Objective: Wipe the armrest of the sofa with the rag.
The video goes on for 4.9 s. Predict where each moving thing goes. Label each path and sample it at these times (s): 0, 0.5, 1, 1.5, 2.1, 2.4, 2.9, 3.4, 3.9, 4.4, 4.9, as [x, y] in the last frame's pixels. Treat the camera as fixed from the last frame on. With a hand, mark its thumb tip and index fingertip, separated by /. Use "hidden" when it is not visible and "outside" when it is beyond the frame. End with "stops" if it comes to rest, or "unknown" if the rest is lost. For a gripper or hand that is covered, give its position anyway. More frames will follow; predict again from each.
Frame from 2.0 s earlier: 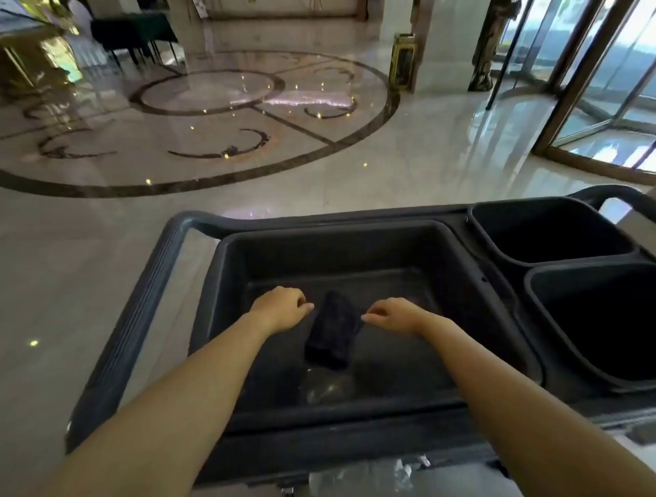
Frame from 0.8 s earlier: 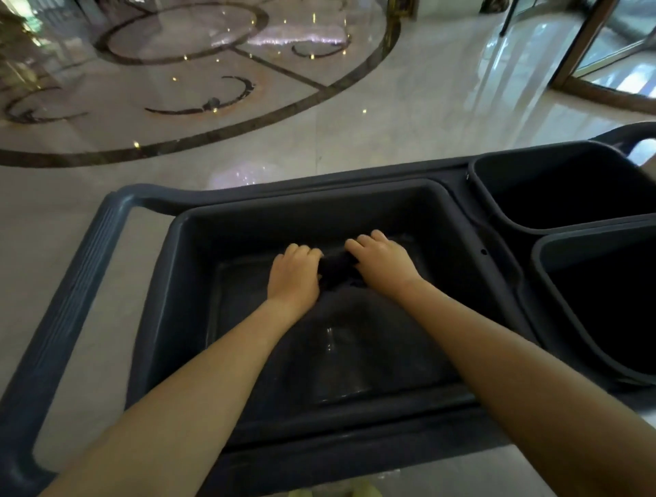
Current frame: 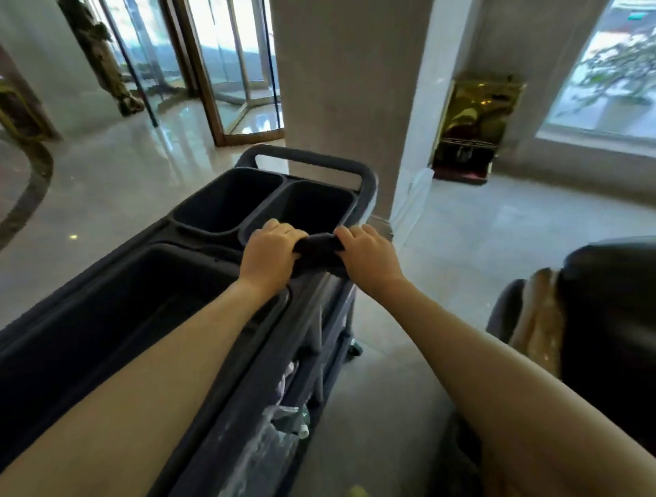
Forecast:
dark blue rag: [319, 251] [606, 329] outside [587, 342] [551, 328] [549, 356] [551, 313] [542, 358] [553, 368] [553, 397] outside
left hand: [295, 248]/[304, 231] [581, 308]/[595, 299] outside [574, 359]/[591, 346] [542, 411]/[560, 409] unknown
right hand: [338, 251]/[339, 233] [641, 339]/[647, 318] outside [587, 360]/[603, 338] [548, 334]/[559, 320] [544, 373]/[555, 356] [549, 323]/[557, 309] [547, 374]/[545, 356] [552, 385]/[549, 363] [548, 420]/[556, 399] outside

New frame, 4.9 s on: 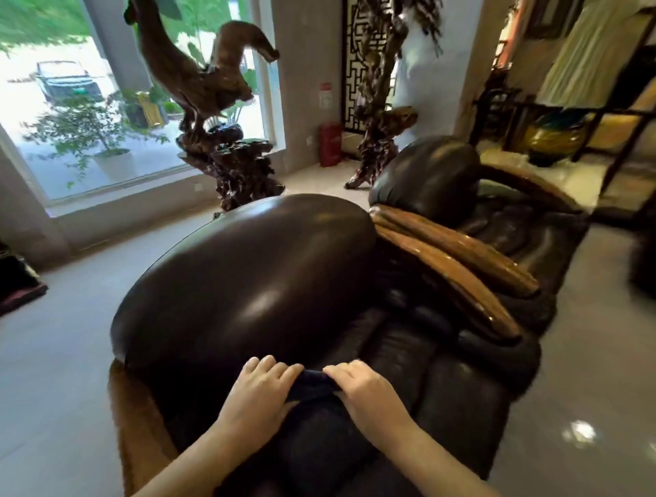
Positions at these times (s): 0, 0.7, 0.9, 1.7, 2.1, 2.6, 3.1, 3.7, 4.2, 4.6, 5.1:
dark blue rag: [313, 385] outside [643, 242] [549, 182] [482, 180] [432, 212] [407, 244] [416, 252] [391, 240] [415, 249] [410, 250]
left hand: [294, 432]/[295, 387] [643, 262]/[635, 237] [627, 242]/[620, 218] [539, 192]/[533, 177] [476, 187]/[470, 176] [438, 229]/[430, 216] [464, 277]/[446, 268] [464, 276]/[448, 265] [464, 276]/[447, 266] [465, 276]/[447, 267] [466, 279]/[457, 268]
right hand: [333, 389]/[324, 368] outside outside/[649, 222] [560, 176]/[546, 170] [489, 176]/[479, 172] [439, 214]/[429, 205] [408, 244]/[398, 239] [420, 255]/[409, 249] [393, 243]/[385, 235] [420, 253]/[410, 247] [415, 252]/[404, 246]

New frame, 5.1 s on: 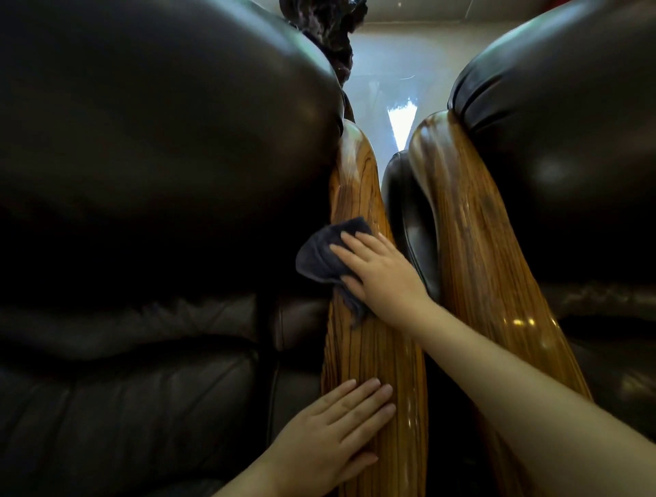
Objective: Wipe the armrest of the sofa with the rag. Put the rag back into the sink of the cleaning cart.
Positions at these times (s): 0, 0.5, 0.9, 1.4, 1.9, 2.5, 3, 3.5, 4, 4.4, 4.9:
dark blue rag: [336, 259] [339, 261] [364, 342] [402, 345] [520, 224] hidden hidden hidden hidden hidden hidden
left hand: [374, 450]/[389, 402] [372, 450]/[390, 407] [347, 355]/[365, 298] [380, 347]/[376, 320] [466, 222]/[464, 173] unknown
right hand: [343, 274]/[333, 241] [345, 282]/[332, 247] [368, 378]/[342, 333] [425, 360]/[414, 318] [626, 206]/[583, 153] unknown

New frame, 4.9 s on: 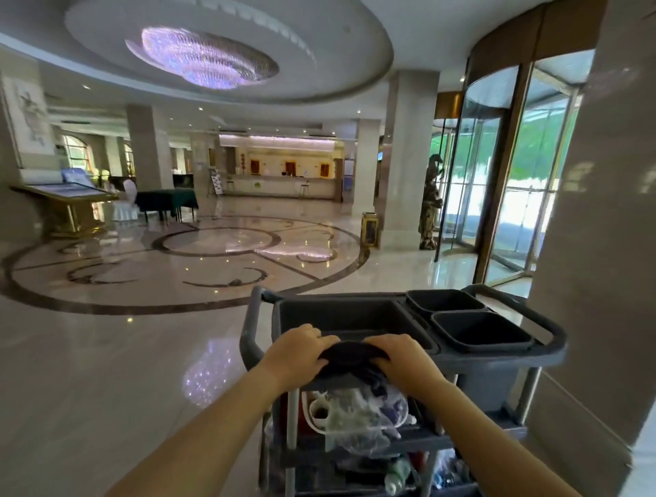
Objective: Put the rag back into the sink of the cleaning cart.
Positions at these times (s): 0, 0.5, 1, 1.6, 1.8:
dark blue rag: [352, 358] [343, 289] [348, 310] [342, 336] [341, 346]
left hand: [332, 352]/[341, 334] [329, 287]/[337, 273] [336, 310]/[340, 299] [330, 336]/[333, 327] [333, 345]/[329, 334]
right hand: [370, 354]/[360, 351] [357, 289]/[350, 287] [358, 309]/[351, 304] [352, 337]/[347, 330] [346, 348]/[345, 333]

